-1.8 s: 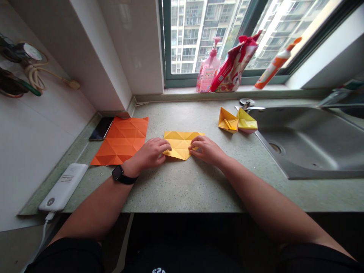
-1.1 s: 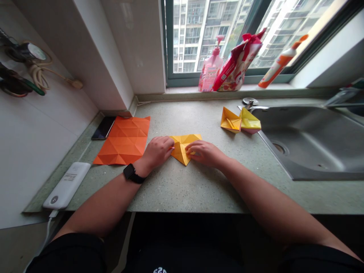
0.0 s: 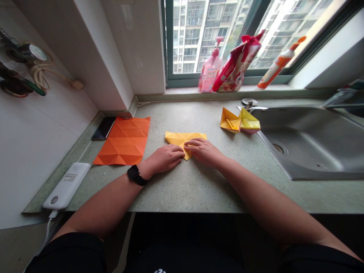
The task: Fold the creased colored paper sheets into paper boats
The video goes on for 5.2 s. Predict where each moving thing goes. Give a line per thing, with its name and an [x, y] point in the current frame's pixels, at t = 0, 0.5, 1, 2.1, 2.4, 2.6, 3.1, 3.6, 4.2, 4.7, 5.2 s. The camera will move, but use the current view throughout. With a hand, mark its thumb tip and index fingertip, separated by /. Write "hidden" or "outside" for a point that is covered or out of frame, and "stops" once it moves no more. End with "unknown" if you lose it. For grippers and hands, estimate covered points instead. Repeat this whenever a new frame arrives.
left hand: [181, 159]/[185, 158] [181, 164]/[185, 164] [181, 165]/[186, 164] [171, 149]/[173, 149] [165, 144]/[166, 143] [173, 149]/[175, 142] [172, 151]/[172, 140] [184, 166]/[189, 161] [184, 165]/[187, 162] [177, 158]/[176, 158] [176, 157]/[178, 152]
right hand: [190, 151]/[182, 152] [190, 152]/[181, 151] [190, 152]/[180, 149] [189, 152]/[179, 151] [189, 152]/[179, 151] [189, 152]/[179, 150] [189, 152]/[179, 150] [189, 152]/[179, 150] [199, 145]/[189, 136] [193, 151]/[188, 148] [193, 156]/[187, 150]

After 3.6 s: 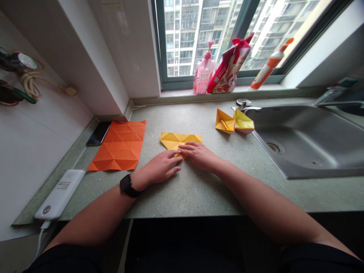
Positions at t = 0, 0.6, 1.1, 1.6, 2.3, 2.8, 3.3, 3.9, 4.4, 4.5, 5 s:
yellow creased paper sheet: [181, 143] [179, 144] [177, 146] [177, 147] [177, 149] [180, 153] stops
left hand: [180, 169]/[185, 163] [180, 168]/[183, 164] [173, 161]/[172, 161] [173, 160]/[174, 155] [172, 154]/[171, 150] [168, 157]/[178, 155] [178, 167]/[180, 159] [170, 158]/[171, 160] [168, 153]/[172, 149] stops
right hand: [186, 155]/[175, 152] [196, 147]/[185, 138] [190, 153]/[184, 150] [190, 158]/[183, 153] [183, 170]/[173, 168] [194, 154]/[183, 150] [187, 159]/[180, 159] [191, 157]/[187, 160] [191, 153]/[184, 147] stops

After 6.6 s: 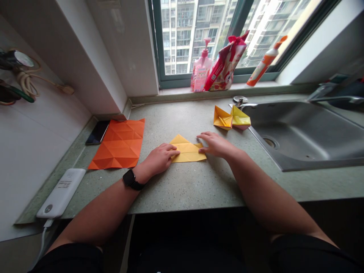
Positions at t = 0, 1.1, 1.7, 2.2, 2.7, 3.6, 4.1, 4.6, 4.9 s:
yellow creased paper sheet: [183, 150] [178, 150] [177, 150] [179, 148] [182, 140] [177, 147] stops
left hand: [172, 156]/[181, 155] [171, 157]/[174, 158] [153, 154]/[159, 155] [163, 151]/[164, 154] [152, 145]/[150, 131] [181, 162]/[178, 153] [180, 158]/[177, 155] [176, 155]/[174, 156] [172, 152]/[172, 152]
right hand: [200, 150]/[195, 140] [184, 154]/[180, 155] [184, 155]/[180, 155] [183, 156]/[180, 151] [185, 149]/[182, 150] [189, 151]/[187, 148] [184, 157]/[181, 155] [186, 153]/[183, 155] [188, 152]/[184, 152]

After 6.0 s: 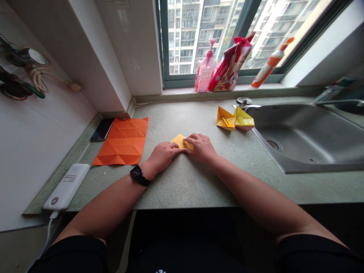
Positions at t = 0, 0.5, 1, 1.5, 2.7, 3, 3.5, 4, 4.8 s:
yellow creased paper sheet: [180, 144] [183, 144] [183, 144] [182, 143] [179, 144] [181, 143] [173, 143] [172, 143] [170, 147]
left hand: [179, 153]/[183, 153] [176, 152]/[182, 153] [174, 152]/[182, 153] [176, 155]/[184, 153] [171, 150]/[172, 146] [176, 161]/[179, 155] [178, 162]/[178, 153] [171, 156]/[178, 153] [175, 156]/[181, 156]
right hand: [182, 149]/[182, 143] [188, 150]/[188, 135] [204, 148]/[200, 135] [201, 140]/[189, 137] [186, 151]/[182, 152] [191, 148]/[188, 151] [191, 145]/[187, 143] [187, 158]/[181, 150] [187, 153]/[186, 156]

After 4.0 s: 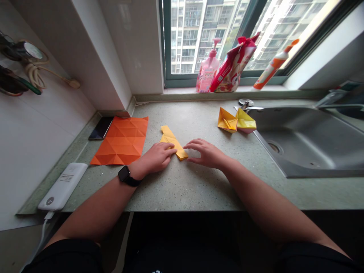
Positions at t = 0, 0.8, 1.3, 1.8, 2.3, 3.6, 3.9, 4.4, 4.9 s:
yellow creased paper sheet: [172, 143] [170, 147] [171, 147] [172, 148] [172, 148] [172, 146] [178, 149] [185, 144] [183, 142]
left hand: [170, 156]/[178, 154] [175, 157]/[181, 157] [176, 159]/[184, 158] [179, 163]/[185, 159] [179, 164]/[185, 158] [181, 162]/[184, 152] [173, 154]/[176, 147] [171, 155]/[173, 153] [176, 157]/[175, 158]
right hand: [187, 159]/[181, 151] [187, 154]/[186, 158] [188, 150]/[188, 152] [187, 148]/[186, 150] [185, 149]/[183, 146] [189, 151]/[184, 150] [193, 149]/[188, 150] [188, 150]/[182, 146] [183, 155]/[177, 154]

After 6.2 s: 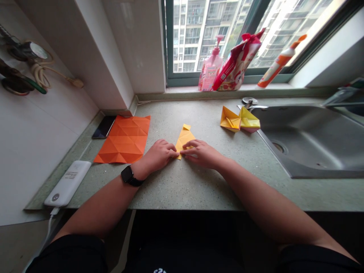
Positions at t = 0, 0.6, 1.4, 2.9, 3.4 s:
yellow creased paper sheet: [185, 142] [185, 142] [185, 143] [182, 135] [180, 140]
left hand: [174, 156]/[179, 158] [167, 157]/[173, 161] [172, 156]/[175, 155] [162, 133]/[163, 135] [165, 147]/[168, 136]
right hand: [185, 158]/[179, 156] [185, 157]/[179, 156] [196, 149]/[189, 138] [197, 141]/[196, 138] [193, 146]/[187, 142]

